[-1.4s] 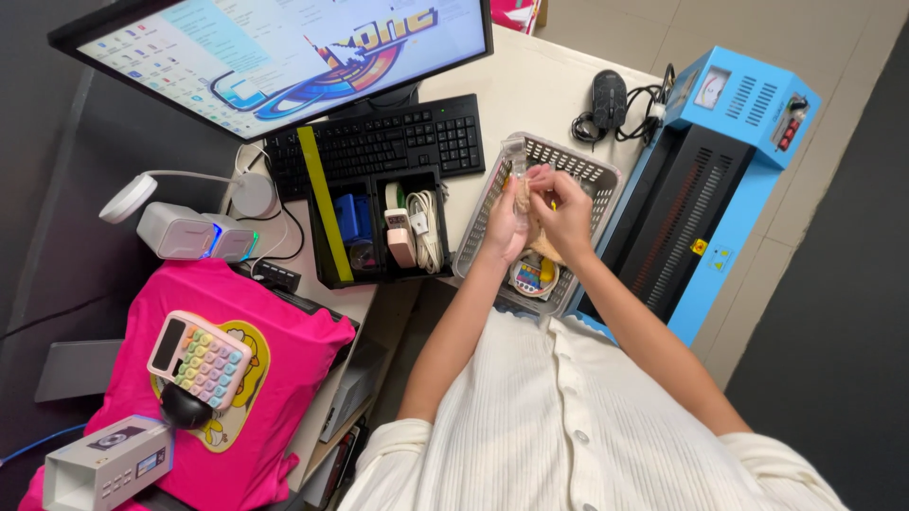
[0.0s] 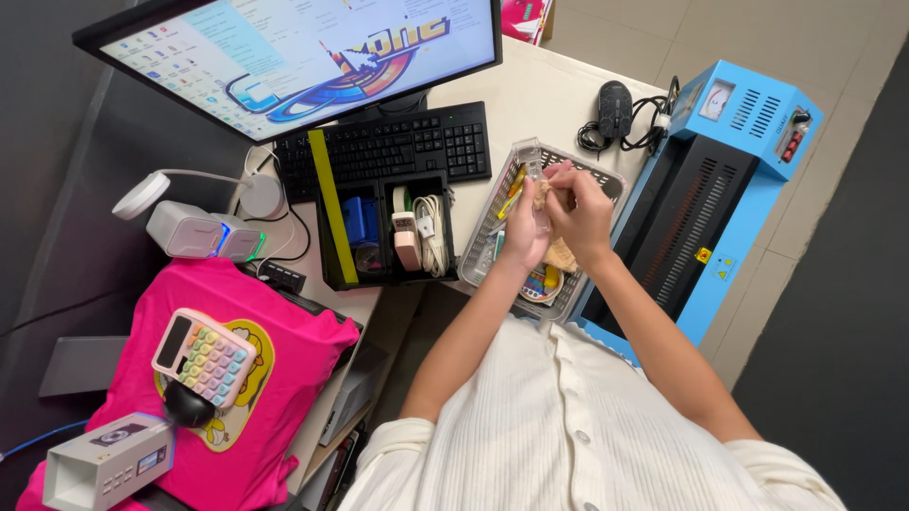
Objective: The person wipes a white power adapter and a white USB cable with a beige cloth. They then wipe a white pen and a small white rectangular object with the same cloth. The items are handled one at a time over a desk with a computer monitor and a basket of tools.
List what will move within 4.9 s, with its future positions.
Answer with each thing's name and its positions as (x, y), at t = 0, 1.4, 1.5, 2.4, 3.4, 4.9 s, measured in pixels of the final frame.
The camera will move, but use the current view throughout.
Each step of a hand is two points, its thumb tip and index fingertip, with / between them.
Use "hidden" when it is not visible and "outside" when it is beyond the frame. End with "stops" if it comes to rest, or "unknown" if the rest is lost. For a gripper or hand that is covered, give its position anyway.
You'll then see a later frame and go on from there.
beige cloth: (557, 244) (562, 239) (562, 228) (574, 212) (567, 240) (578, 218)
small clear plastic object: (534, 173) (539, 184) (535, 187) (533, 203) (547, 228) (545, 205)
left hand: (524, 177)/(560, 164) (522, 196)/(542, 183) (518, 196)/(539, 184) (539, 220)/(535, 201) (562, 235)/(553, 218) (550, 224)/(549, 219)
right hand: (547, 191)/(556, 186) (563, 209)/(560, 197) (571, 205)/(572, 193) (595, 194)/(609, 187) (557, 224)/(551, 212) (589, 210)/(595, 198)

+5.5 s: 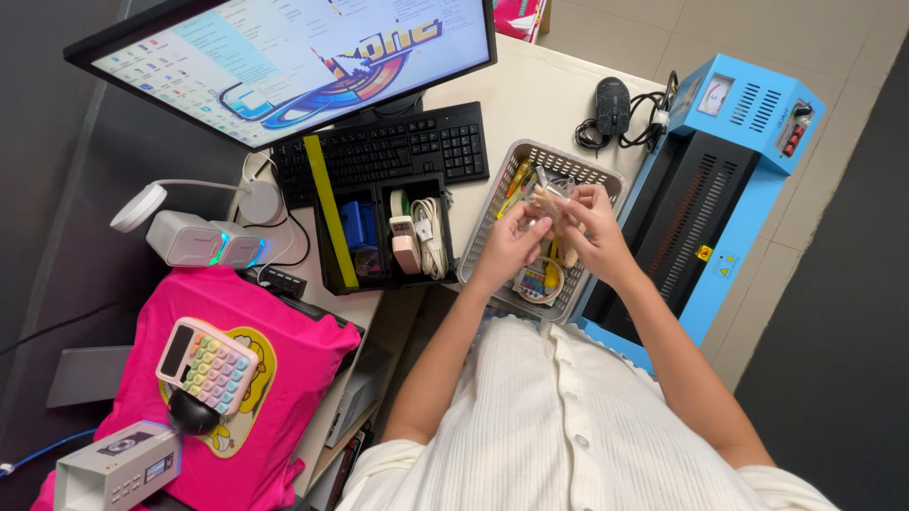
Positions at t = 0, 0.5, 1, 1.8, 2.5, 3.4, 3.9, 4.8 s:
beige cloth: (562, 227) (555, 230) (559, 234) (531, 253) (531, 259) (544, 241) (534, 234) (496, 220)
small clear plastic object: (543, 196) (547, 196) (544, 195) (532, 176) (525, 228) (527, 213) (511, 224) (360, 238)
left hand: (546, 221)/(547, 220) (552, 214)/(547, 202) (539, 205)/(542, 212) (538, 185)/(539, 179) (541, 214)/(550, 218) (540, 214)/(545, 194) (515, 238)/(513, 220) (367, 247)/(351, 238)
right hand: (562, 225)/(553, 199) (569, 239)/(552, 190) (567, 200)/(542, 178) (538, 244)/(530, 225) (541, 242)/(510, 241) (565, 221)/(552, 200) (534, 224)/(527, 186) (491, 267)/(469, 233)

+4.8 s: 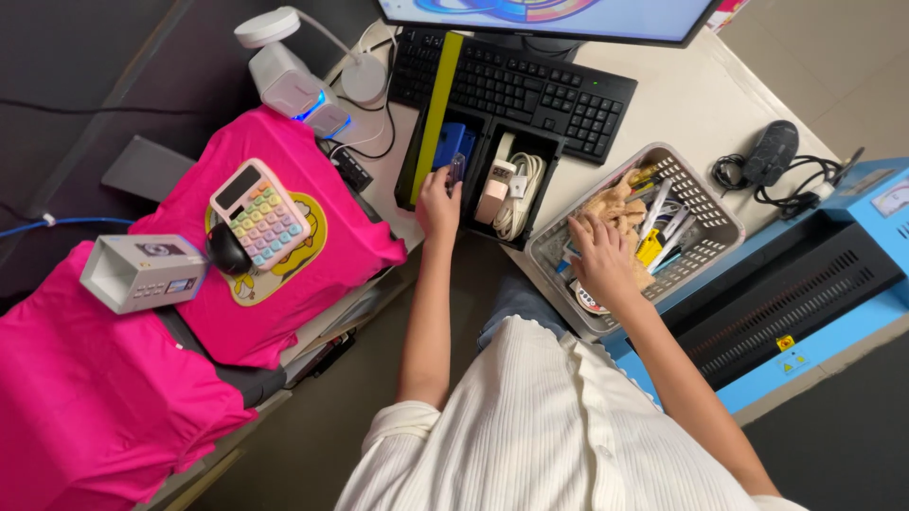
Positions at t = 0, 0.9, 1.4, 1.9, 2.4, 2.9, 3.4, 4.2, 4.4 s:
beige cloth: (614, 220) (659, 277) (726, 291) (741, 308) (696, 283) (699, 265) stops
white tape roll: (591, 295) (591, 295) (591, 295) (604, 299) (629, 266) (665, 255) (675, 264) (620, 223) (570, 176)
left hand: (460, 183)/(449, 166) (649, 275)/(651, 255) (752, 259)/(775, 250) (621, 284)/(612, 271) (631, 261)/(622, 250) (645, 248)/(645, 234) (663, 265)/(673, 247) (606, 227)/(610, 207) (566, 190)/(563, 168)
right hand: (574, 260)/(573, 218) (681, 271)/(679, 278) (725, 269)/(705, 250) (774, 296)/(750, 271) (701, 287)/(701, 280) (675, 277)/(704, 243) (685, 276)/(687, 251) (652, 244)/(657, 220) (639, 245)/(646, 221)

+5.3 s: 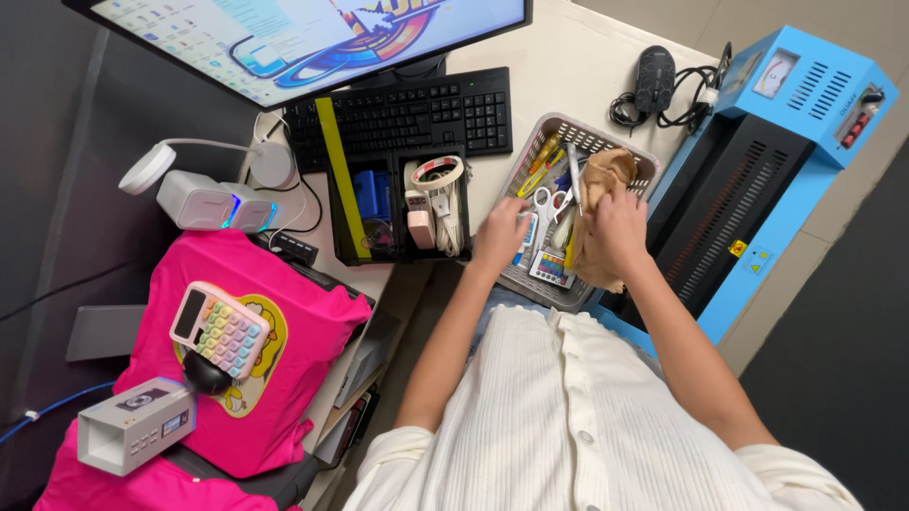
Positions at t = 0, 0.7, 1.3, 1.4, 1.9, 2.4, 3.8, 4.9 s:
beige cloth: (602, 206) (647, 223) (590, 227) (589, 223) (583, 240) (606, 222) (609, 212) (626, 197)
slim white pen-like tool: (574, 172) (574, 172) (582, 194) (582, 190) (565, 188) (562, 194) (572, 181) (572, 187)
left hand: (529, 213)/(527, 204) (558, 207)/(553, 208) (585, 195)/(585, 189) (583, 189)/(584, 184) (554, 156)/(563, 155) (562, 179)/(581, 166) (573, 189)/(589, 213) (562, 188)/(580, 182)
right hand: (586, 215)/(605, 200) (673, 205)/(652, 191) (592, 232)/(578, 211) (592, 221)/(579, 211) (584, 232)/(572, 225) (619, 211)/(616, 192) (608, 230)/(601, 200) (626, 200)/(639, 166)

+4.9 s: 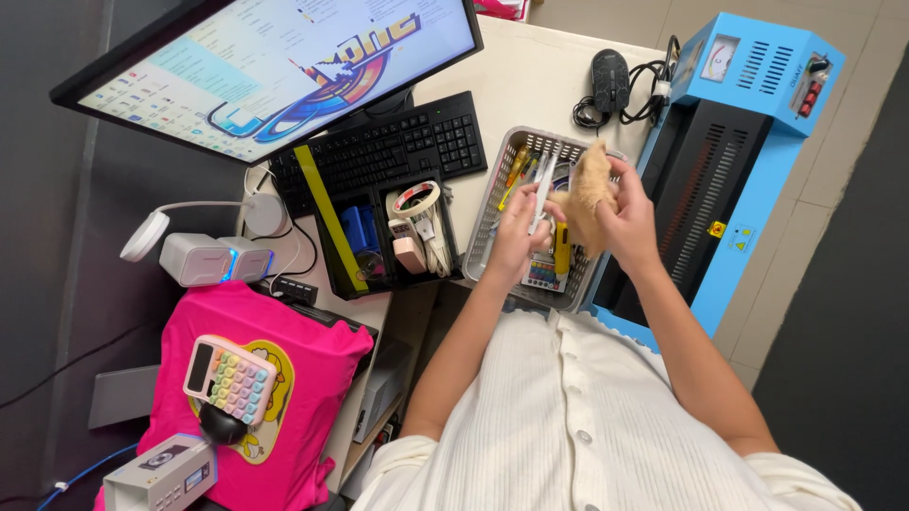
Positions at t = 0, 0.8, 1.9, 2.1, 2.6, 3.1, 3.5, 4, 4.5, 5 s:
beige cloth: (589, 199) (574, 205) (580, 231) (582, 234) (580, 245) (574, 225) (577, 231) (585, 235) (588, 238) (590, 242)
slim white pen-like tool: (543, 194) (551, 192) (560, 192) (564, 198) (552, 194) (556, 198) (553, 200) (564, 196) (569, 204) (563, 227)
left hand: (532, 197)/(548, 189) (554, 209)/(559, 193) (555, 206)/(557, 191) (563, 213)/(562, 199) (557, 211)/(554, 190) (547, 203)/(559, 198) (547, 203)/(560, 199) (552, 207)/(559, 194) (560, 214)/(565, 198) (565, 225)/(566, 199)
right hand: (594, 201)/(601, 166) (586, 221)/(565, 200) (580, 198)/(579, 194) (579, 196)/(586, 190) (569, 214)/(561, 211) (579, 201)/(575, 198) (574, 204)/(570, 204) (577, 203)/(579, 209) (581, 203)/(582, 209) (577, 207)/(575, 205)

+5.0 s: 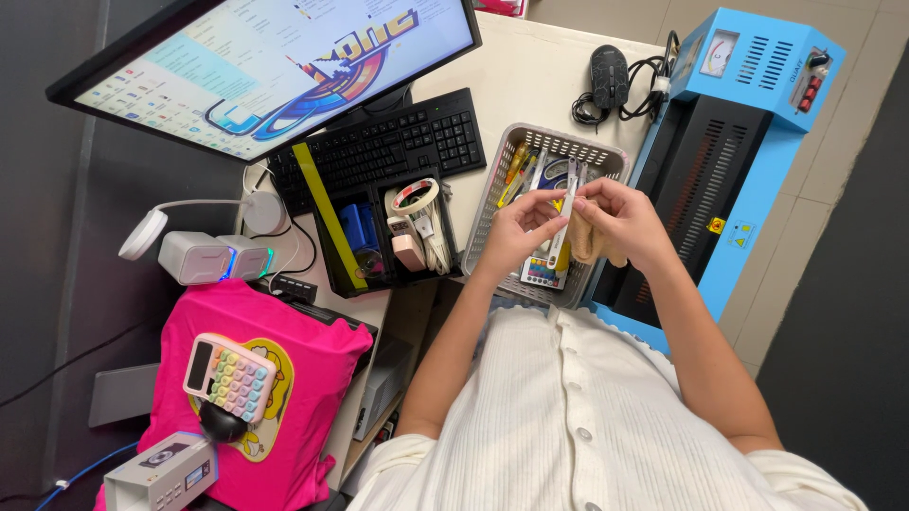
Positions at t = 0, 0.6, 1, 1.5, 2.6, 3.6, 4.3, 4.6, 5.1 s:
beige cloth: (591, 238) (589, 240) (578, 236) (566, 232) (562, 219) (566, 215) (567, 218) (583, 213) (591, 214)
slim white pen-like tool: (562, 223) (563, 231) (554, 221) (552, 211) (535, 214) (541, 186) (542, 182) (550, 189) (566, 199)
left hand: (565, 221)/(566, 195) (560, 208)/(563, 198) (546, 199)/(544, 197) (542, 196)/(539, 194) (528, 189)/(533, 187) (528, 195)/(533, 194) (526, 189)/(536, 184) (550, 201)/(557, 185) (561, 218)/(572, 215)
right hand: (577, 203)/(575, 201) (575, 206)/(572, 206) (568, 208)/(567, 204) (564, 203)/(571, 200) (539, 231)/(552, 197) (538, 243)/(553, 195) (549, 223)/(559, 202) (567, 198)/(573, 189) (583, 180)/(596, 174)

